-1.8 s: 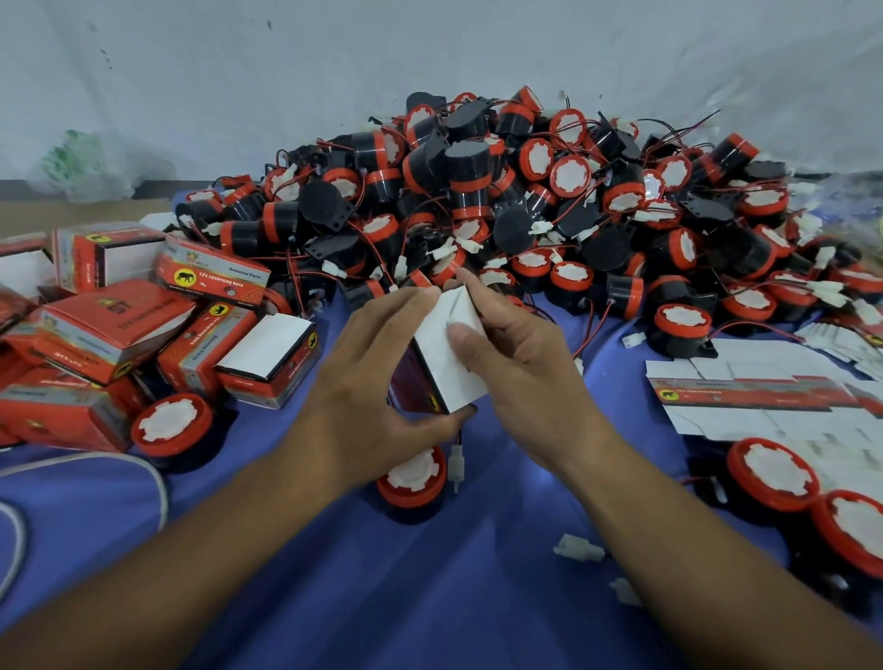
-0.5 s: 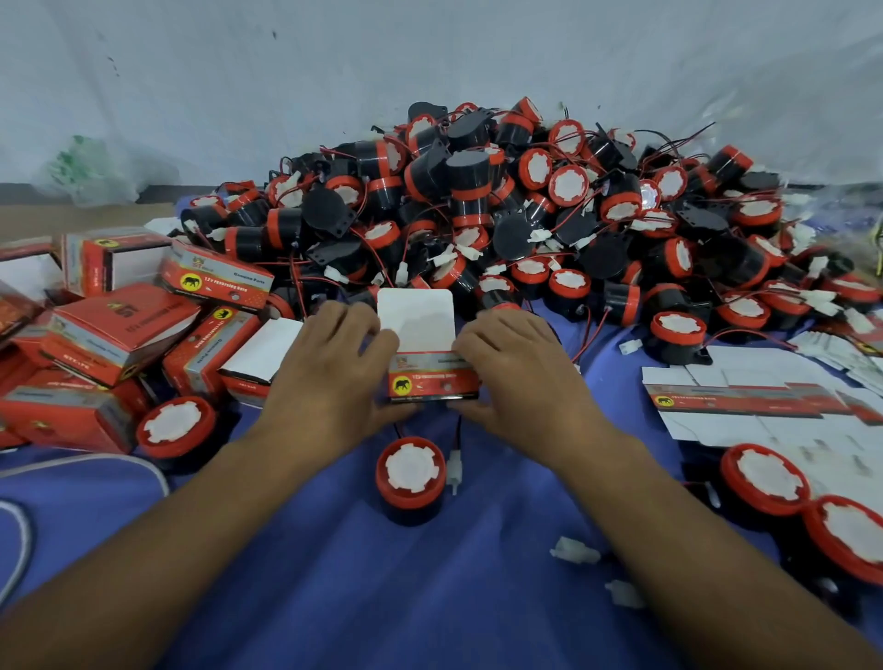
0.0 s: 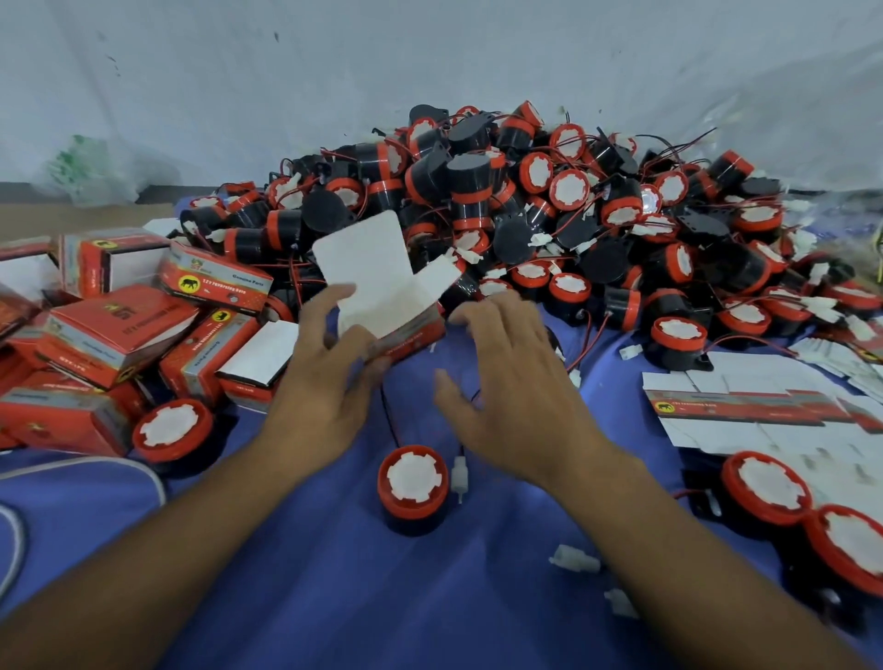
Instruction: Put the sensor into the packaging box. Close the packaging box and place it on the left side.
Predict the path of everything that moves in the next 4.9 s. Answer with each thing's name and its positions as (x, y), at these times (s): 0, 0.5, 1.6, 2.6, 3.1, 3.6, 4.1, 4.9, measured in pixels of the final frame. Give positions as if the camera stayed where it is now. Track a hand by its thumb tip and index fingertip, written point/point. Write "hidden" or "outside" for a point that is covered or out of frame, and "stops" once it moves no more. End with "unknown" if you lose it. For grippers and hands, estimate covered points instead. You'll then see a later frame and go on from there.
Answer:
red cardboard packaging box: (393, 311) (409, 353) (434, 381) (417, 386) (433, 387) (436, 381) (437, 390) (437, 391)
red and black round sensor with wire: (414, 486) (443, 496) (442, 379) hidden hidden hidden (451, 383) hidden
left hand: (380, 360)/(380, 349) (378, 376)/(378, 358) (388, 333)/(312, 249) (404, 378)/(414, 342) (407, 381)/(423, 352) (407, 375)/(421, 350) (416, 384)/(426, 365) (424, 400)/(431, 359)
right hand: (426, 378)/(444, 329) (417, 526)/(425, 487) (436, 392)/(434, 378) (428, 396)/(422, 391) (424, 381)/(429, 386) (416, 419)/(411, 421) (472, 360)/(471, 359) (453, 396)/(442, 353)

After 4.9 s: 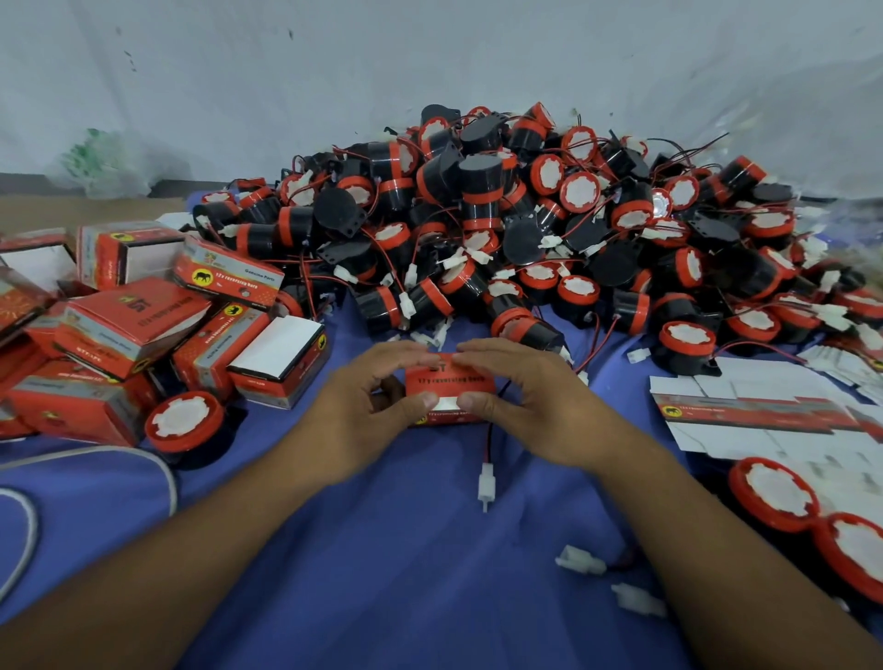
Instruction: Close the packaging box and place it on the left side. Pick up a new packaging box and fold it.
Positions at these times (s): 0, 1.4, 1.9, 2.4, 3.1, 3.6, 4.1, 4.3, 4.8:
red cardboard packaging box: (448, 388) hidden (98, 260) stops
red cardboard packaging box: (746, 410) (746, 410) (620, 391) (437, 363) (416, 362) (408, 419) (415, 408) (411, 410) (407, 417)
right hand: (461, 395)/(451, 352) (610, 408)/(655, 388) unknown

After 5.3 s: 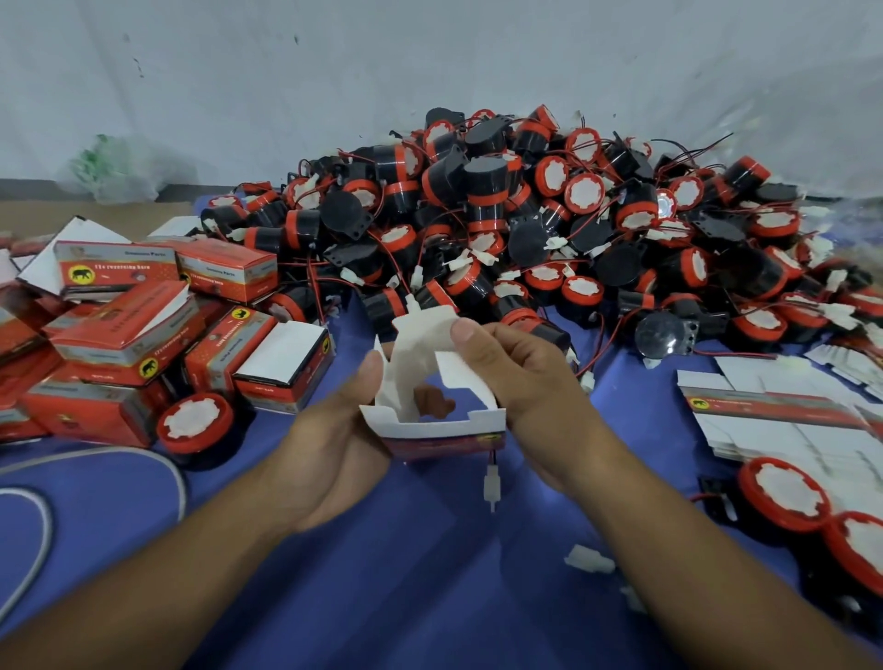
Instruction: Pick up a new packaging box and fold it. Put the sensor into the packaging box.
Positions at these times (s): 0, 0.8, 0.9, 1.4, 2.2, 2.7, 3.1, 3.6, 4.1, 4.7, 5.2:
red cardboard packaging box: (435, 398) (426, 377) (418, 380) (436, 354) (430, 369) (431, 378) (441, 396) (430, 382) (435, 374) (448, 388) (423, 373)
red and black round sensor with wire: (539, 333) (539, 333) (539, 333) (539, 333) (539, 333) (539, 333) (539, 333) (539, 333) (539, 333) (541, 342) (591, 304)
left hand: (405, 352)/(438, 337) (406, 369)/(405, 330) (402, 373)/(405, 332) (463, 420)/(402, 321) (448, 419)/(388, 327) (458, 423)/(406, 339) (431, 408)/(407, 322) (430, 420)/(406, 367) (422, 424)/(398, 376) (432, 434)/(417, 387) (418, 418)/(393, 357)
right hand: (461, 332)/(436, 360) (446, 345)/(426, 320) (458, 339)/(423, 325) (441, 346)/(436, 328) (436, 360)/(430, 307) (442, 362)/(425, 320) (430, 418)/(425, 345) (453, 421)/(444, 361) (461, 413)/(465, 359) (528, 359)/(531, 308) (567, 313)/(567, 289)

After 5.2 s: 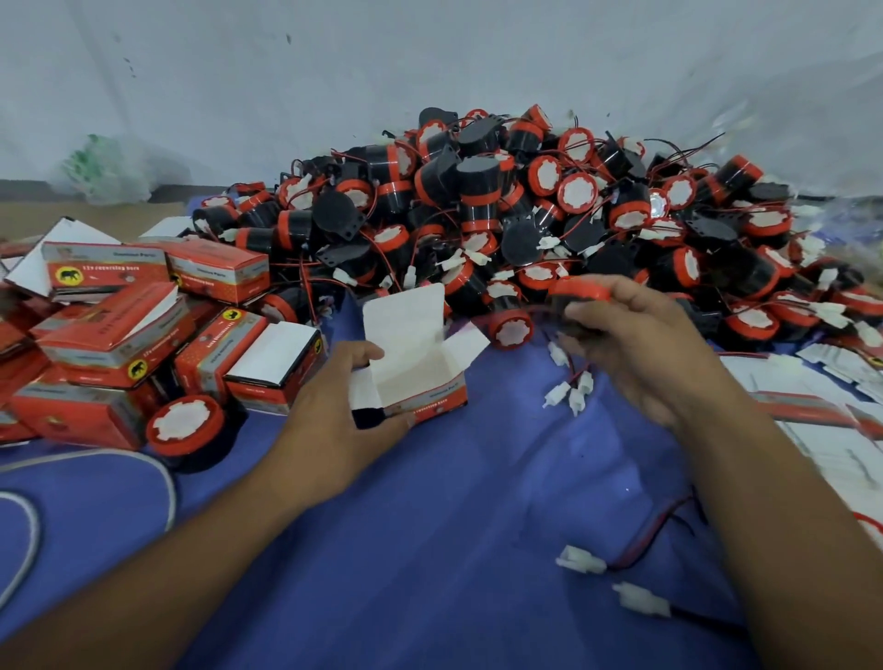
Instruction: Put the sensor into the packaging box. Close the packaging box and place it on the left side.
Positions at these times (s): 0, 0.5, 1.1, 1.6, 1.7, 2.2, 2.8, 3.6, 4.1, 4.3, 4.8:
red cardboard packaging box: (414, 373) (432, 399) (435, 397) (442, 396) (442, 397) (435, 388) (445, 384) (465, 386) (456, 402) (460, 397) (452, 408)
red and black round sensor with wire: (581, 304) (456, 362) (448, 390) (446, 393) (446, 393) hidden hidden (477, 383) hidden hidden hidden
left hand: (410, 418)/(385, 358) (421, 407)/(429, 372) (419, 374)/(410, 402) (408, 386)/(419, 387) (408, 394)/(423, 399) (428, 402)/(410, 349) (432, 427)/(390, 334) (437, 392)/(454, 378) (439, 407)/(448, 364) (450, 419)/(448, 362) (430, 397)/(440, 362)
right hand: (559, 313)/(559, 289) (435, 397)/(476, 373) (422, 394)/(421, 362) (454, 368)/(443, 368) (455, 374)/(437, 371) (428, 382)/(425, 379) (430, 394)/(439, 424) (494, 354)/(494, 363) (469, 408)/(450, 373) (473, 412)/(454, 366) (467, 386)/(448, 368)

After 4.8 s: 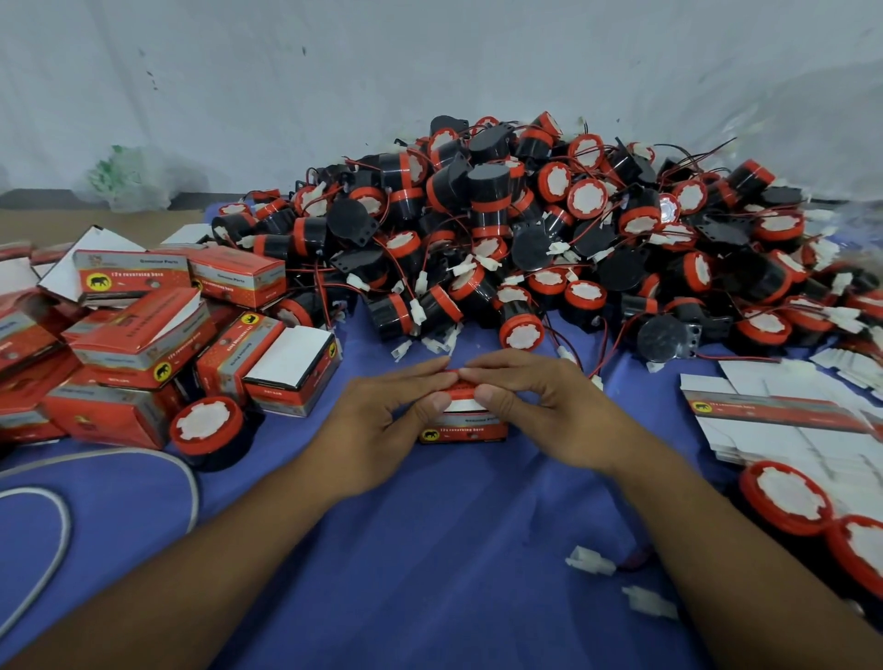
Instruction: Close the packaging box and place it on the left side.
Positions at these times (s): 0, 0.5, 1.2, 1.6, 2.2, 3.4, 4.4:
red cardboard packaging box: (464, 410) (455, 398) (444, 396) (458, 393) (438, 413) (406, 424) (428, 427)
left hand: (442, 399)/(451, 365) (444, 422)/(447, 369) (452, 420)/(456, 368) (449, 406)/(452, 369) (433, 380)/(465, 348) (414, 380)/(429, 376) (458, 439)/(438, 402)
right hand: (479, 389)/(459, 371) (467, 396)/(452, 365) (470, 392)/(463, 380) (465, 416)/(456, 393) (460, 383)/(455, 379) (426, 443)/(425, 372) (449, 400)/(449, 401)

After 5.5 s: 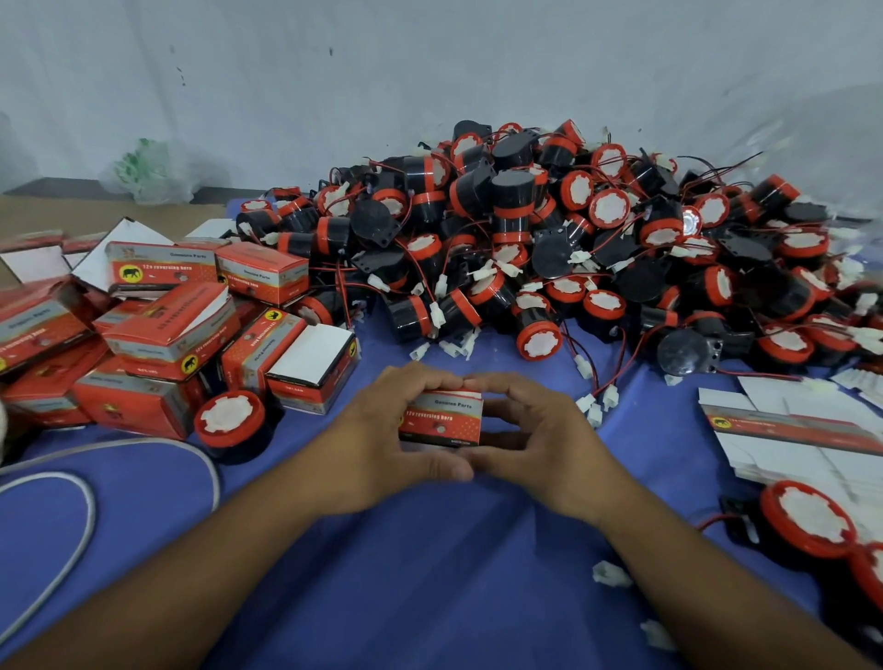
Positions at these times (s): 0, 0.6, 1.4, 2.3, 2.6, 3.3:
red cardboard packaging box: (443, 417) (435, 403) (444, 396) (454, 400) (456, 404) (394, 356)
left hand: (473, 464)/(465, 379) (448, 410)/(450, 363) (445, 387)/(440, 340) (455, 433)/(444, 342) (438, 432)/(461, 386) (377, 386)/(383, 337)
right hand: (457, 450)/(456, 383) (460, 415)/(471, 395) (470, 384)/(480, 400) (487, 429)/(476, 418) (476, 417)/(471, 396) (463, 421)/(451, 359)

